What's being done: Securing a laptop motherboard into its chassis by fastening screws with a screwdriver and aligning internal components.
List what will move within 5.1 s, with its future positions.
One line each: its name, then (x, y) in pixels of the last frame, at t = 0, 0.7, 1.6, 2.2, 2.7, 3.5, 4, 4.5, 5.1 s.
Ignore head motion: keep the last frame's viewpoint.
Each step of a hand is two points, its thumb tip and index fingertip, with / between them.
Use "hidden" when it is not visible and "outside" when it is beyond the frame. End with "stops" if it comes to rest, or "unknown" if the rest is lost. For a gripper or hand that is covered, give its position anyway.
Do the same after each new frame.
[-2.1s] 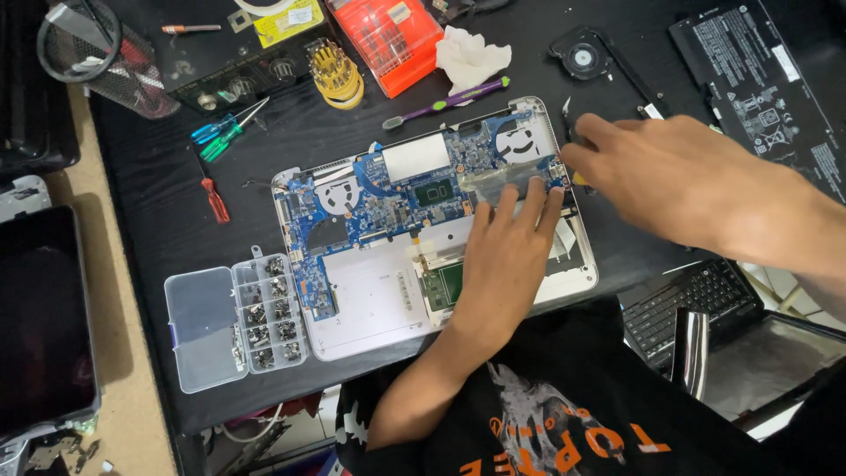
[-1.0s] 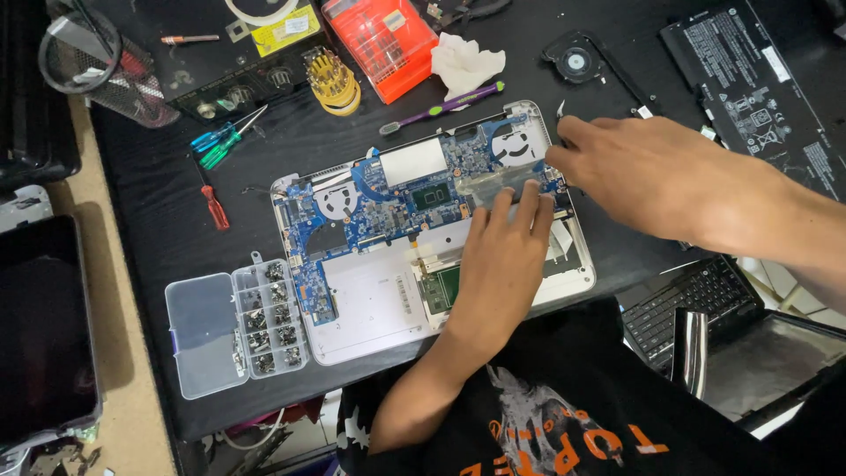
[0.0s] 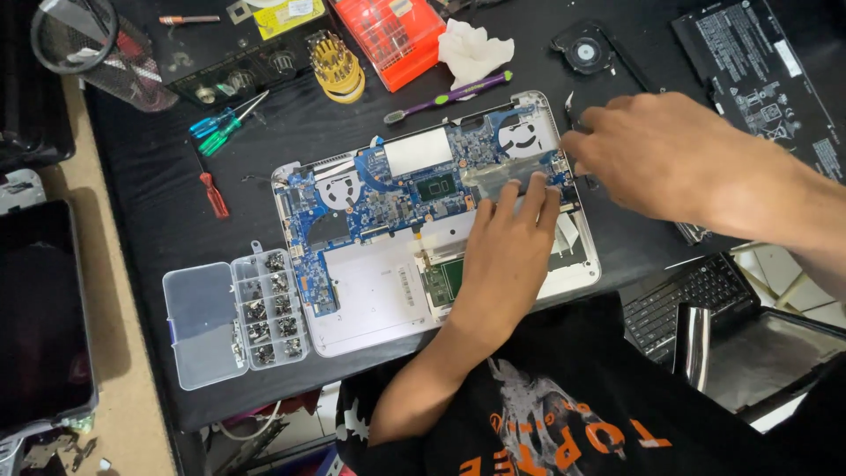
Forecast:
yellow and black screwdriver: (582, 171) (582, 171) (583, 169) (582, 172) (587, 158) (409, 111) (400, 84) (396, 92) (395, 95)
left hand: (533, 226)/(550, 190) (531, 230)/(551, 189) (527, 230)/(548, 192) (530, 229)/(549, 196) (545, 204)/(539, 187) (281, 64)/(286, 76) (303, 74)/(306, 70) (308, 74)/(310, 76) (323, 77)/(292, 87)
right hand: (602, 173)/(577, 149) (629, 169)/(595, 171) (640, 166)/(591, 160) (622, 171)/(596, 166) (587, 172)/(581, 146) (413, 118)/(420, 128) (402, 91)/(410, 93) (401, 100)/(403, 103) (397, 103)/(399, 106)

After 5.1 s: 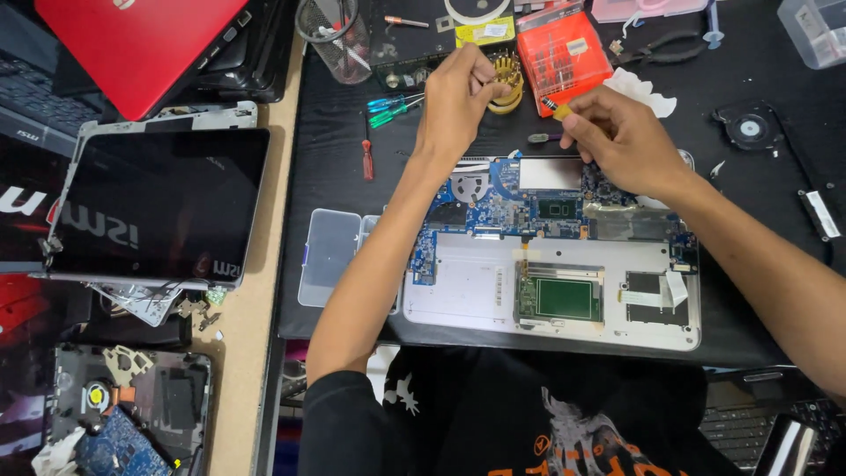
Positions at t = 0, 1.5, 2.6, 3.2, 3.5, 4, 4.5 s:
yellow and black screwdriver: (566, 114) (557, 121) (405, 182) (358, 219) (358, 225) (357, 218) (374, 203)
left hand: (505, 85)/(483, 86) (523, 102)/(531, 99) (317, 277)/(334, 252) (327, 279)/(343, 253) (328, 278)/(343, 253) (336, 259)/(332, 242) (356, 239)/(359, 232)
right hand: (566, 121)/(565, 124) (562, 131)/(555, 117) (394, 202)/(397, 165) (361, 225)/(348, 213) (366, 230)/(347, 223) (356, 225)/(350, 211) (372, 213)/(371, 187)

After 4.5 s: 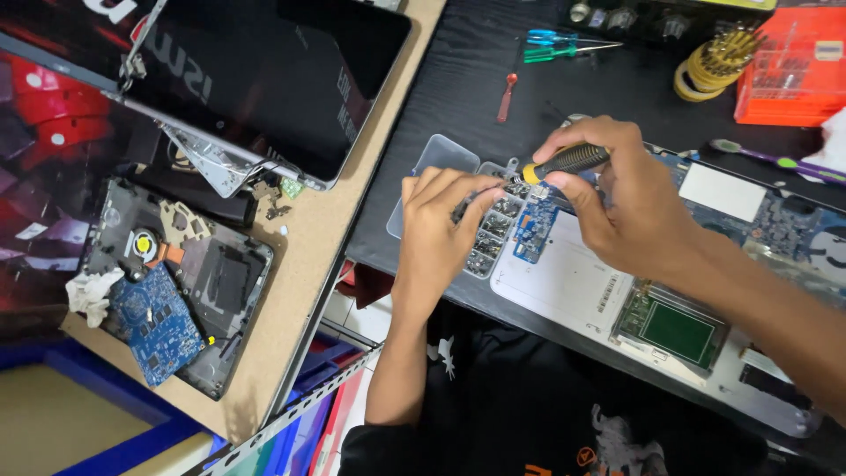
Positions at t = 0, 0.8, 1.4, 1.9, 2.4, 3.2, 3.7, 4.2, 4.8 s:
yellow and black screwdriver: (562, 163) outside outside outside outside outside (838, 381) outside outside
left hand: (500, 193)/(503, 185) (738, 315)/(762, 282) (806, 359)/(844, 328) (764, 338)/(795, 326) (764, 334)/(807, 318) (749, 322)/(767, 312) (750, 322)/(763, 315) (784, 356)/(818, 323) (818, 389)/outside
right hand: (556, 174)/(566, 141) outside outside outside outside outside (821, 382)/outside outside outside

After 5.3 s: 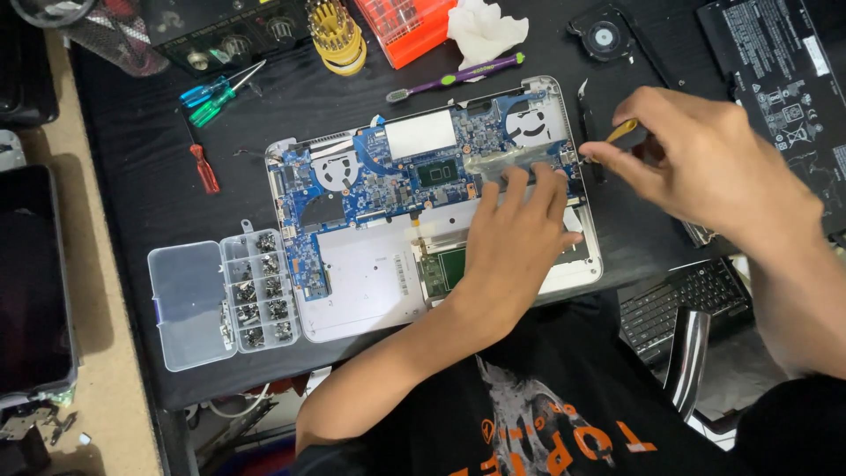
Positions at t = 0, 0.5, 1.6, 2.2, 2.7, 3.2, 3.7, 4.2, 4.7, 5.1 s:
yellow and black screwdriver: (621, 131) (594, 156) (594, 152) (590, 154) (595, 154) hidden hidden hidden hidden hidden
right hand: (590, 156)/(625, 130) (618, 166)/(593, 154) (645, 164)/(608, 151) (628, 159)/(598, 147) (620, 159)/(612, 148) (651, 156)/(603, 145) (612, 156)/(608, 143) (627, 154)/(604, 148) (622, 131)/(632, 150) (596, 145)/(641, 161)

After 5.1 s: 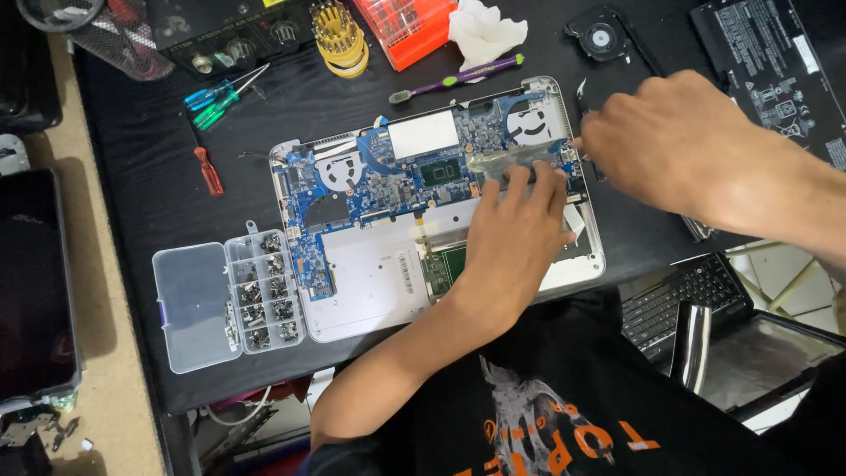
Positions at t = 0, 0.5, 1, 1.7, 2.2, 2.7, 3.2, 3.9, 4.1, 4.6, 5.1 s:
yellow and black screwdriver: hidden (589, 154) hidden hidden hidden (591, 153) (592, 154) (596, 162) (597, 166) (596, 166) (631, 132)
left hand: (569, 237)/(550, 175) (569, 237)/(551, 175) (570, 236)/(549, 176) (570, 234)/(550, 175) (571, 232)/(550, 177) (570, 232)/(552, 175) (570, 233)/(550, 177) (558, 275)/(565, 274) (574, 284)/(574, 287) (576, 288)/(570, 297) (384, 264)/(378, 242)
right hand: (589, 144)/(633, 160) (637, 154)/(599, 146) (613, 143)/(607, 145) (625, 158)/(606, 141) (611, 168)/(599, 147) (637, 146)/(603, 144) (630, 149)/(591, 142) (636, 155)/(605, 145) (632, 190)/(610, 156) (640, 165)/(617, 165) (633, 100)/(643, 131)

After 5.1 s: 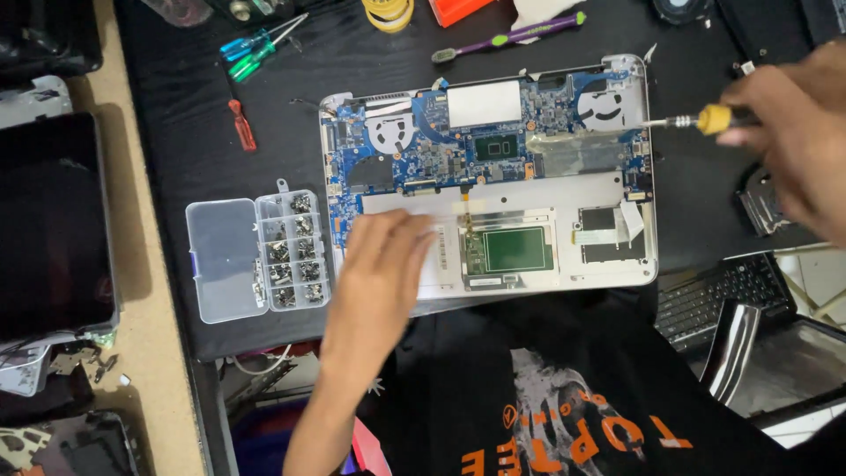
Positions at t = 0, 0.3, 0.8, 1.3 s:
yellow and black screwdriver: (724, 119) (613, 276) (587, 287) (580, 281)
left hand: (433, 243)/(429, 219) (419, 243)/(427, 232) (500, 281)/(507, 274) (542, 303)/(545, 287)
right hand: (735, 82)/(738, 119) (593, 304)/(594, 261) (576, 301)/(572, 272) (572, 293)/(566, 266)

